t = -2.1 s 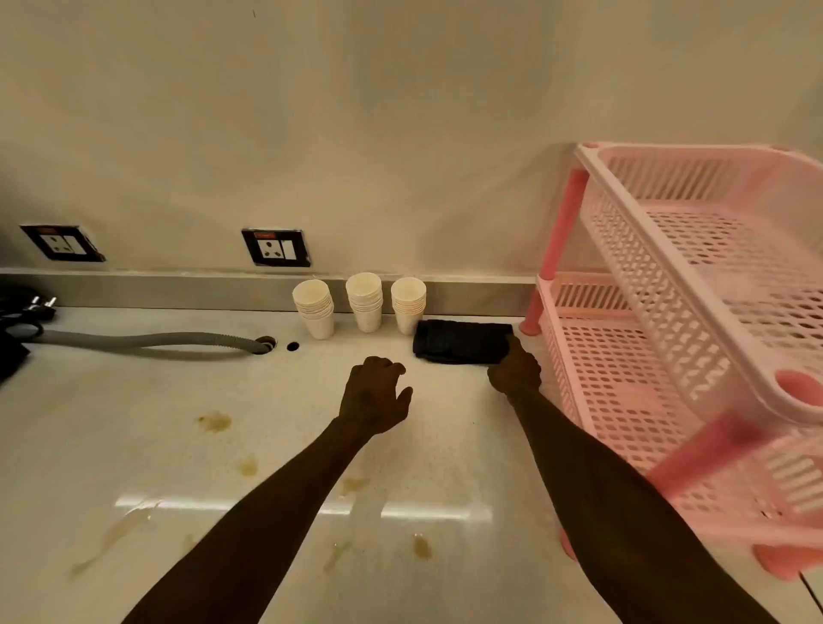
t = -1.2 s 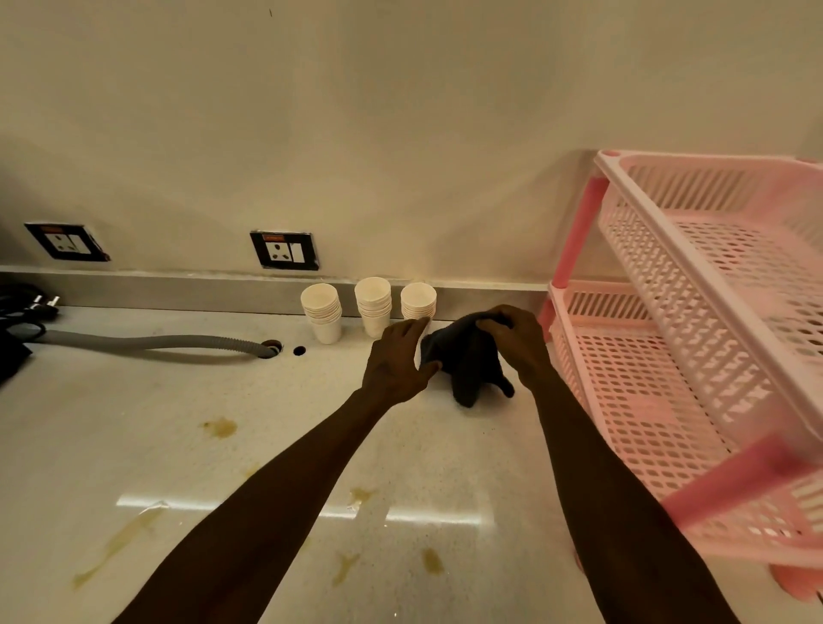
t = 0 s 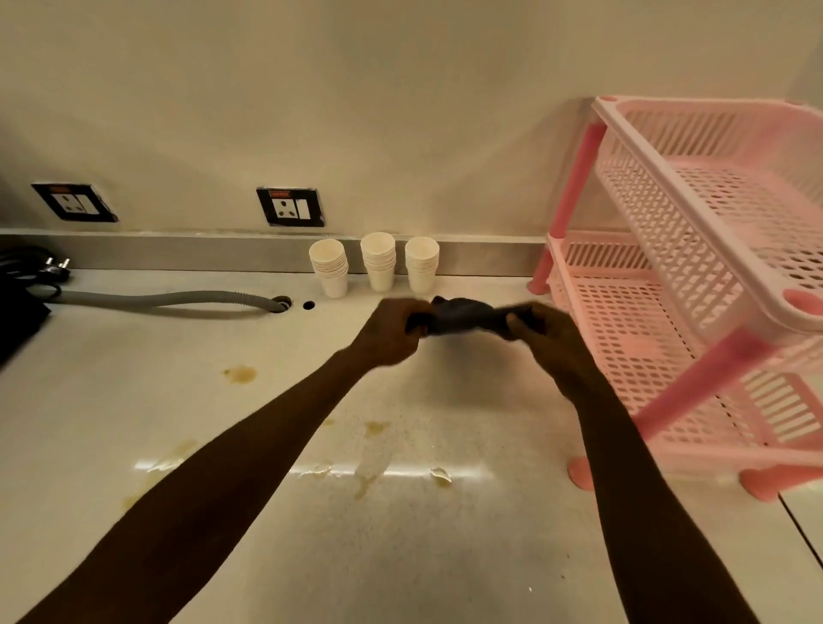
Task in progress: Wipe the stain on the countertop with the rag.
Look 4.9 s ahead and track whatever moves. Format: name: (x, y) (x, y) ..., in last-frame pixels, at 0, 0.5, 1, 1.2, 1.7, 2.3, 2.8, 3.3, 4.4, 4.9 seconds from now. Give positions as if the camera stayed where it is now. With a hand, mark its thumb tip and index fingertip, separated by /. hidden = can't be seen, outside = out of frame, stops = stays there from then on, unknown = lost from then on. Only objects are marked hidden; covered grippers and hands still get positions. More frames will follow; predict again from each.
dark gray rag: (468, 316) (466, 418) (461, 421) (470, 431) (451, 472) (397, 495) (314, 497) (296, 424) (282, 530) (320, 497)
left hand: (417, 328)/(434, 315) (421, 457)/(434, 447) (304, 485)/(300, 464) (235, 519)/(227, 497) (202, 536)/(194, 515) (136, 531)/(101, 503) (128, 527)/(81, 497) (77, 498)/(73, 461) (87, 486)/(79, 450) (166, 441)/(164, 414)
right hand: (507, 320)/(502, 314) (486, 451)/(489, 433) (431, 420)/(457, 385) (439, 434)/(461, 395) (414, 479)/(434, 445) (356, 506)/(380, 456) (271, 506)/(296, 458) (251, 426)/(278, 396) (256, 565)/(259, 521) (323, 476)/(307, 461)

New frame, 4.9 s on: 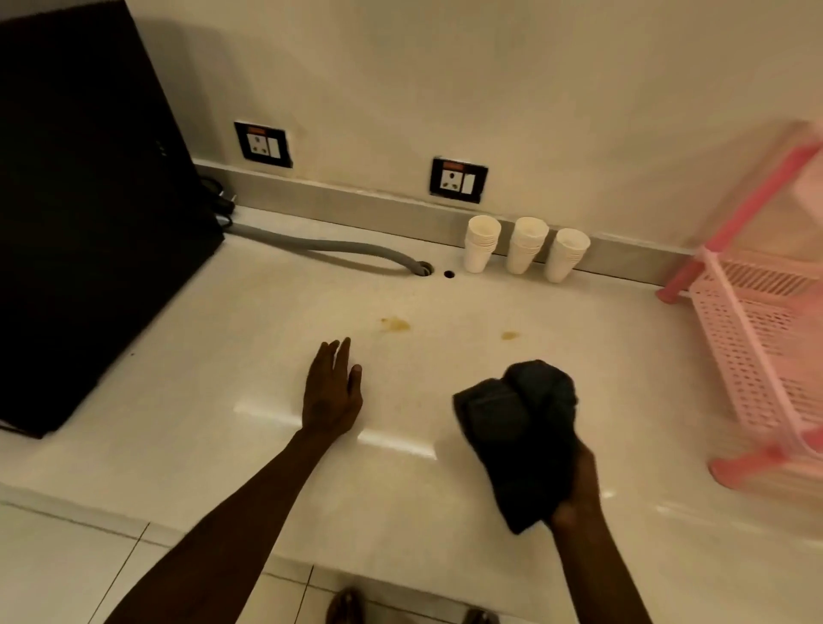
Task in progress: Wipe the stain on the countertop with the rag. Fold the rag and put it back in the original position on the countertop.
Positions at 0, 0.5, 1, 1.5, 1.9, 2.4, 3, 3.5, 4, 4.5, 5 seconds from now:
dark gray rag: (519, 437) (601, 366) (517, 335) (430, 413) (512, 379) (458, 321) (373, 356) (380, 458) (383, 465) (416, 440) (413, 440)
left hand: (356, 368)/(345, 345) (352, 352)/(333, 329) (350, 353)/(330, 325) (350, 351)/(329, 321) (349, 350)/(327, 322) (348, 348)/(327, 320) (337, 338)/(310, 322) (342, 343)/(310, 320) (349, 345)/(328, 327) (407, 393)/(412, 387) (414, 409)/(414, 388)
right hand: (544, 417)/(523, 404) (598, 328)/(601, 350) (496, 329)/(507, 316) (445, 401)/(427, 406) (573, 376)/(529, 343) (442, 298)/(452, 309) (366, 348)/(367, 365) (388, 431)/(387, 452) (422, 430)/(390, 427) (464, 392)/(416, 391) (422, 440)/(430, 429)

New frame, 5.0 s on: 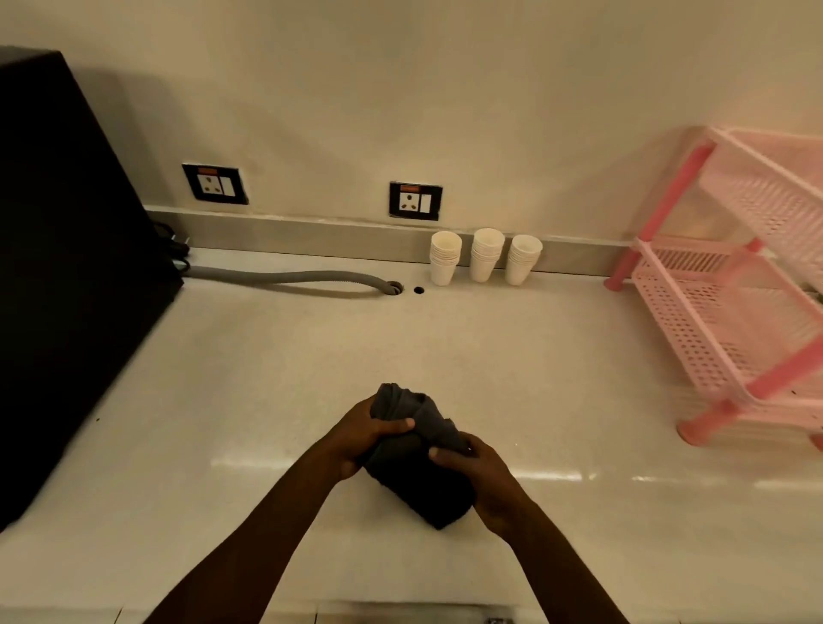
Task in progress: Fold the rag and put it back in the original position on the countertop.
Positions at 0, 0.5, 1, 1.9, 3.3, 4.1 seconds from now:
dark gray rag: (418, 454) (450, 447) (478, 400) (543, 389) (598, 331) (592, 251)
left hand: (415, 424)/(409, 404) (412, 434)/(406, 404) (434, 394)/(407, 360) (473, 364)/(480, 367) (577, 292)/(588, 283) (558, 271)/(558, 259)
right hand: (429, 453)/(433, 440) (483, 410)/(474, 421) (520, 380)/(510, 369) (613, 371)/(594, 346) (629, 347)/(627, 340) (607, 276)/(613, 254)

